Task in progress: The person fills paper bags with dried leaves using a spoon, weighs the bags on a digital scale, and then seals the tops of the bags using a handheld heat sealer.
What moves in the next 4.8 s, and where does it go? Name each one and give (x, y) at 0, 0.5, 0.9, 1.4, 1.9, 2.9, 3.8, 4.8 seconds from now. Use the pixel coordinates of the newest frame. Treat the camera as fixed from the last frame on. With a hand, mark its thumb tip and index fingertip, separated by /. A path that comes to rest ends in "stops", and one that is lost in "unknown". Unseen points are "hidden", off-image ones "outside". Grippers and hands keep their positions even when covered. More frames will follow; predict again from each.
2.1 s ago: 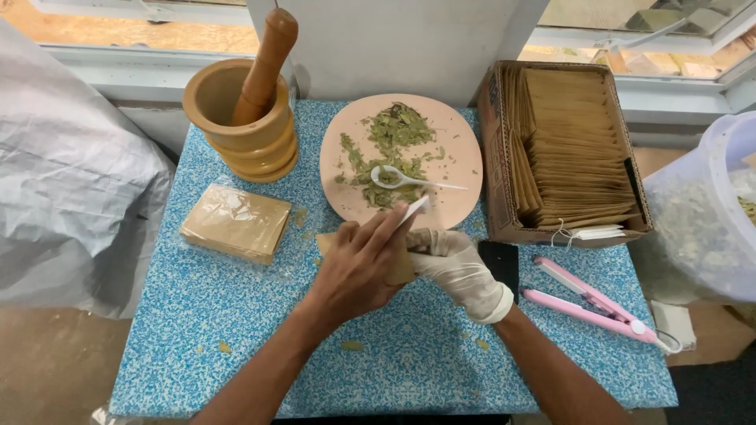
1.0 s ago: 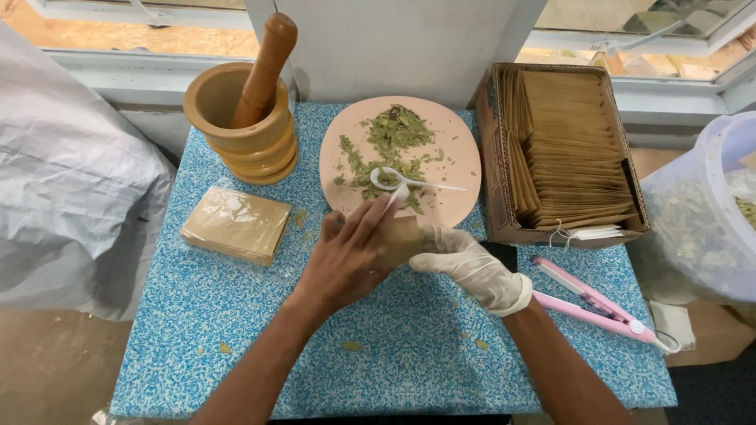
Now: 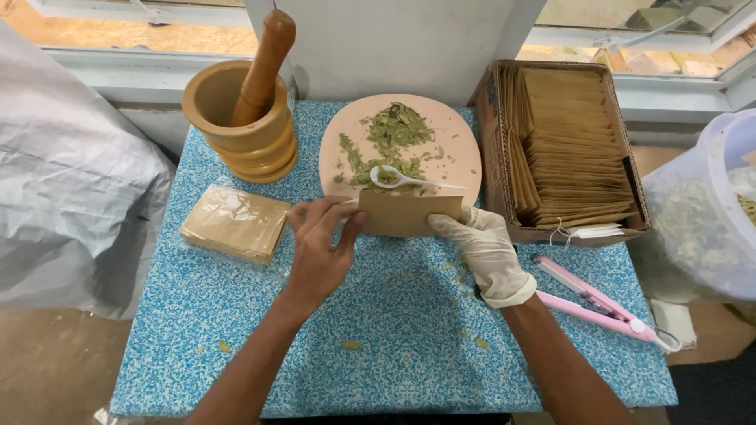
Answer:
brown paper pouch: (410, 215) (409, 209) (414, 205) (412, 206) (400, 228) (412, 205) (395, 243) (356, 246)
white filled tea bag: (346, 203) (344, 204) (347, 213) (348, 224) (348, 203) (345, 206) (399, 194) (403, 206)
left hand: (360, 215)/(363, 211) (360, 209)/(356, 213) (368, 216)/(362, 219) (365, 217)/(361, 220) (356, 207)/(350, 213) (358, 215)/(360, 216) (416, 274)/(393, 201) (401, 273)/(401, 218)
right hand: (420, 215)/(433, 215) (419, 222)/(430, 220) (433, 210)/(441, 204) (435, 213)/(438, 212) (419, 231)/(430, 223) (430, 215)/(430, 198) (430, 231)/(403, 233) (430, 217)/(432, 199)

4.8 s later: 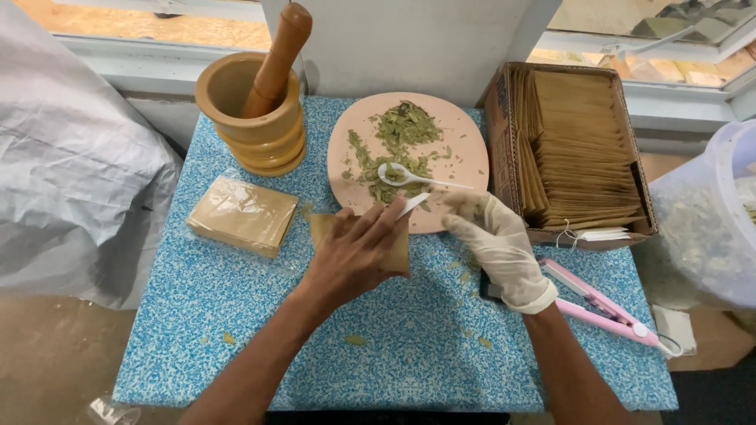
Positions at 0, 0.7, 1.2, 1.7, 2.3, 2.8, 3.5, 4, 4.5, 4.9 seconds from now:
brown paper pouch: (364, 243) (355, 236) (351, 233) (358, 236) (369, 249) (368, 252) (371, 255) (372, 253) (373, 254) (377, 257)
white filled tea bag: (412, 204) (448, 198) (425, 220) (425, 229) (428, 256) (422, 257) (422, 254) (421, 252) (419, 247) hidden
left hand: (407, 271)/(410, 217) (412, 258)/(398, 193) (411, 248)/(389, 185) (411, 256)/(399, 195) (411, 291)/(417, 218) (406, 293)/(417, 222) (416, 299)/(415, 240) (415, 299)/(414, 234) (416, 297)/(419, 229) (421, 300)/(420, 242)
right hand: (439, 216)/(441, 198) (440, 210)/(458, 208) (411, 231)/(424, 224) (402, 244)/(419, 237) (424, 303)/(428, 263) (419, 324)/(404, 266) (405, 339)/(397, 275) (423, 327)/(401, 264) (419, 323)/(392, 266) (410, 327)/(392, 274)

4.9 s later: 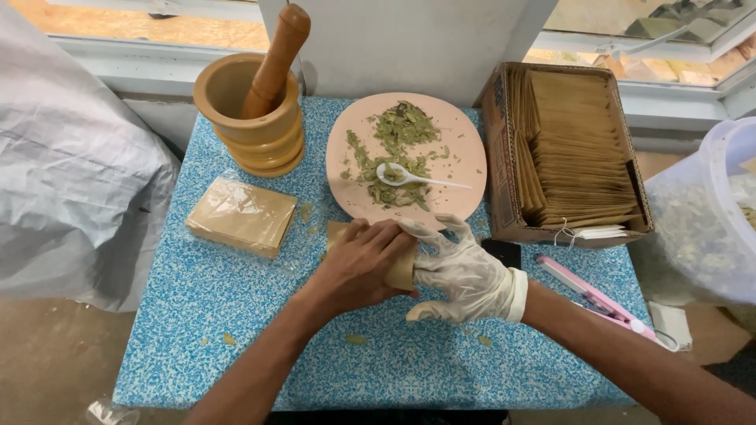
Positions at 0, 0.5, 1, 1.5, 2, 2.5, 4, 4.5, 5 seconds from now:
left hand: (419, 298)/(417, 239) (416, 296)/(420, 225) (411, 296)/(423, 224) (413, 293)/(417, 213) (413, 294)/(412, 211) (413, 292)/(412, 206) (412, 281)/(408, 209) (413, 274)/(403, 199) (414, 277)/(400, 194)
right hand: (409, 324)/(390, 272) (415, 311)/(398, 270) (407, 236)/(408, 226) (405, 243)/(402, 238) (415, 288)/(398, 253) (420, 275)/(404, 249) (386, 288)/(381, 246) (399, 307)/(383, 249) (391, 307)/(394, 240)

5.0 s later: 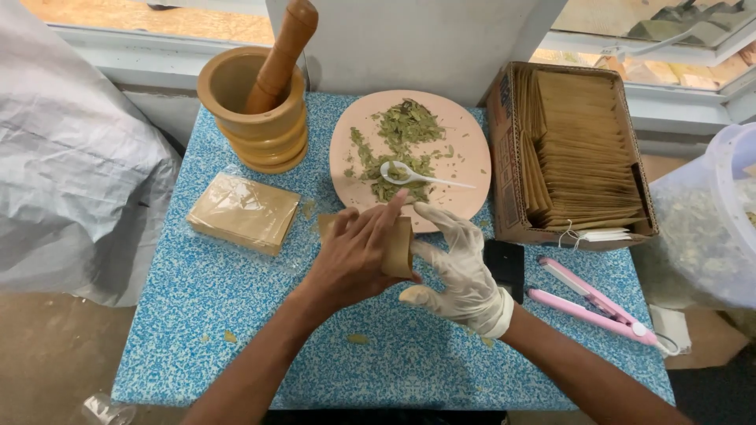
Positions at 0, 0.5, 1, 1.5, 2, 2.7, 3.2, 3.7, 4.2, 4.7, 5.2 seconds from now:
brown paper pouch: (370, 244) (370, 245) (372, 247) (370, 244) (370, 243) (373, 247) (368, 244) (368, 243) (371, 244) (401, 243) (407, 267)
left hand: (418, 277)/(408, 193) (420, 274)/(408, 193) (421, 279)/(409, 198) (421, 274)/(407, 194) (418, 271)/(403, 190) (420, 277)/(409, 199) (424, 269)/(402, 192) (420, 268)/(402, 193) (419, 274)/(399, 192) (399, 230)/(367, 176) (399, 233)/(372, 183)
right hand: (396, 306)/(400, 239) (403, 312)/(391, 254) (384, 314)/(385, 230) (404, 305)/(402, 255) (415, 265)/(424, 235) (400, 275)/(387, 246) (416, 267)/(389, 238) (417, 277)/(395, 239) (383, 274)/(405, 214) (407, 226)/(420, 194) (397, 237)/(405, 228)

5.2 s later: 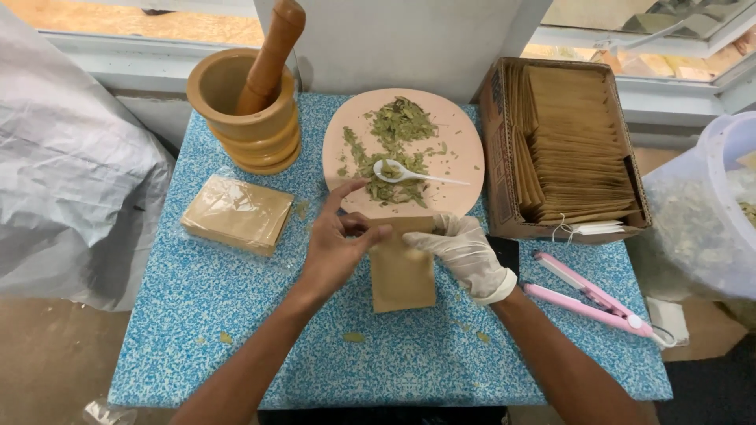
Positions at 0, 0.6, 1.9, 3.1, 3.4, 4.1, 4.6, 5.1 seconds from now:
brown paper pouch: (402, 264) (397, 269) (404, 243) (401, 236) (401, 236) (403, 238) (402, 240) (401, 247)
pink handheld heat sealer: (592, 302) (592, 302) (592, 302) (592, 302) (590, 301) (586, 278) (481, 226) (427, 220)
left hand: (393, 230)/(365, 181) (387, 223)/(362, 175) (396, 227)/(392, 225) stops
right hand: (392, 235)/(400, 226) (403, 236)/(406, 237) (419, 215)/(419, 212) (511, 307)/(529, 245) (550, 320)/(573, 259) (568, 297)/(576, 249) (453, 245)/(452, 186) (410, 242)/(434, 192)

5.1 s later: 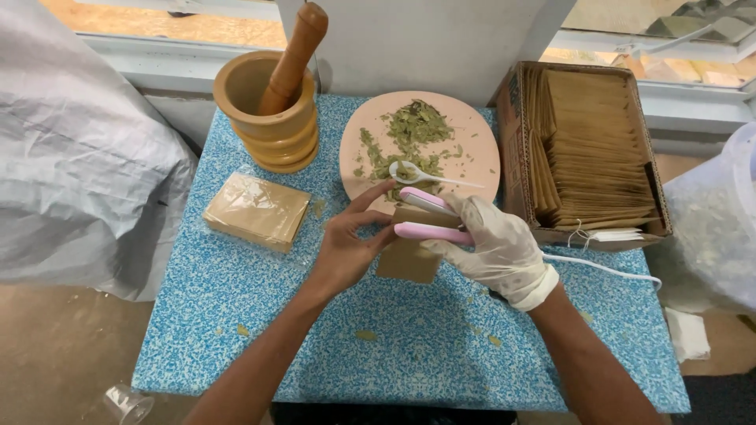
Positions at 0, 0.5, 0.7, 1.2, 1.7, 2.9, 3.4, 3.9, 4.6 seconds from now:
pink handheld heat sealer: (442, 222) (452, 230) stops
left hand: (401, 229)/(406, 222) (410, 235)/(409, 232) (413, 239)/(411, 235) (416, 241)/(416, 234) stops
right hand: (423, 243)/(448, 194) (434, 253)/(454, 208) (430, 251)/(453, 212) (429, 252)/(450, 221) stops

